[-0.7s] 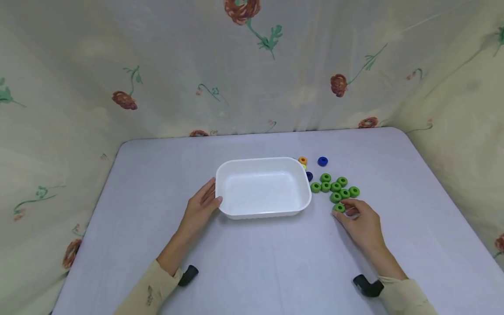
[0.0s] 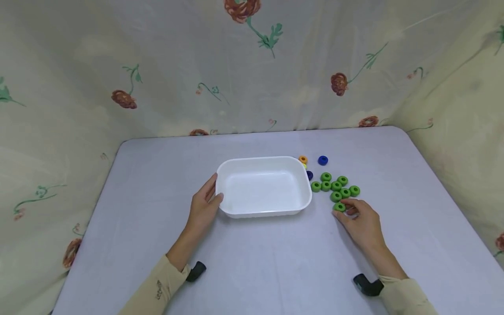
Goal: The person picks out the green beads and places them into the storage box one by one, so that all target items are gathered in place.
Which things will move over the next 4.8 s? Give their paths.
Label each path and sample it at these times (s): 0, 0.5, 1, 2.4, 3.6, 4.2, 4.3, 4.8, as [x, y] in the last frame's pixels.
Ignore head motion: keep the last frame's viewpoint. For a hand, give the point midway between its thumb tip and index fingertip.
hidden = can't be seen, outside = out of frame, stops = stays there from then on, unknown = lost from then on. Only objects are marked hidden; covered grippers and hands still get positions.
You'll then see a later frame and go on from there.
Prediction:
green bead: [339, 207] [340, 207] [339, 207] [297, 184] [270, 199] stops
right hand: [338, 203] [337, 203] [337, 203] [298, 183] [272, 198] [296, 183] [309, 182] [335, 190]

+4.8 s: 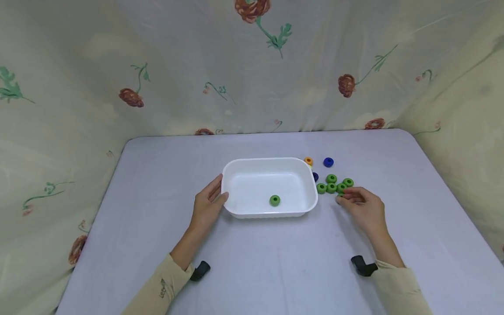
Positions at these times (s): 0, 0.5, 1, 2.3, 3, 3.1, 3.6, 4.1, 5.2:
green bead: [340, 199] [341, 199] [339, 198] [330, 182] [291, 191] [289, 193] [282, 199] stops
right hand: [340, 192] [343, 195] [340, 196] [329, 182] [294, 190] [292, 193] [287, 198] [286, 197] [364, 188]

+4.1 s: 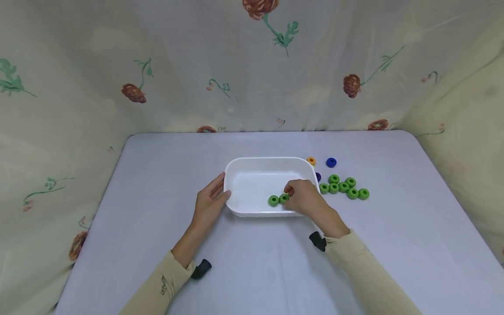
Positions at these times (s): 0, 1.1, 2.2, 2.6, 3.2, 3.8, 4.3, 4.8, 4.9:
green bead: [364, 193] [364, 193] [364, 193] [364, 193] [364, 193] [365, 193] [369, 185] [335, 176] [327, 177]
right hand: [288, 196] [366, 189] [363, 192] [362, 192] [362, 191] [363, 191] [368, 184] [335, 175] [327, 176]

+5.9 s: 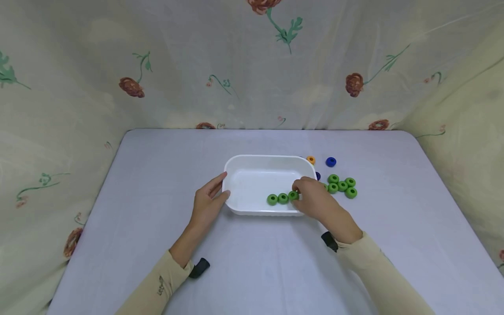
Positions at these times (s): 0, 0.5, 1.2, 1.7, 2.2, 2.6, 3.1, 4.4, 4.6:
green bead: [351, 192] [351, 192] [351, 192] [351, 192] [351, 192] [351, 192] [351, 191] [342, 181] [326, 179]
right hand: [295, 195] [293, 197] [299, 186] [338, 181] [355, 190] [353, 191] [349, 190] [339, 179] [325, 178]

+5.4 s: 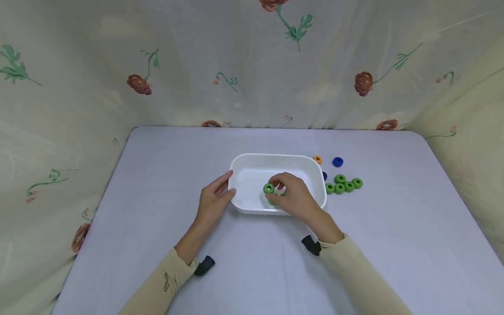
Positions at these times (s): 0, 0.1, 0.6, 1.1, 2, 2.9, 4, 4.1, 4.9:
right hand: [272, 188] [269, 190] [269, 195] [270, 190] [338, 181] [337, 187] [336, 190] [335, 191] [338, 194]

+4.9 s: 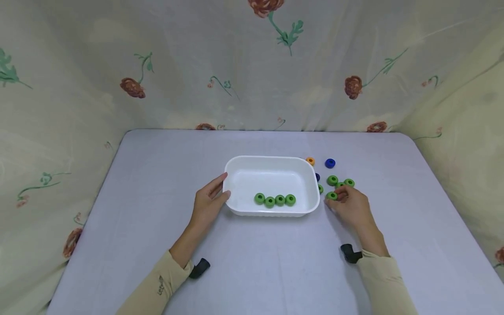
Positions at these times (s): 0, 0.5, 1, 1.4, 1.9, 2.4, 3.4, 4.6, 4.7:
green bead: [332, 196] [325, 182] [276, 185] [256, 189] [251, 195] stops
right hand: [331, 195] [325, 181] [279, 185] [260, 188] [255, 194] [255, 195] [320, 173] [319, 187] [319, 187]

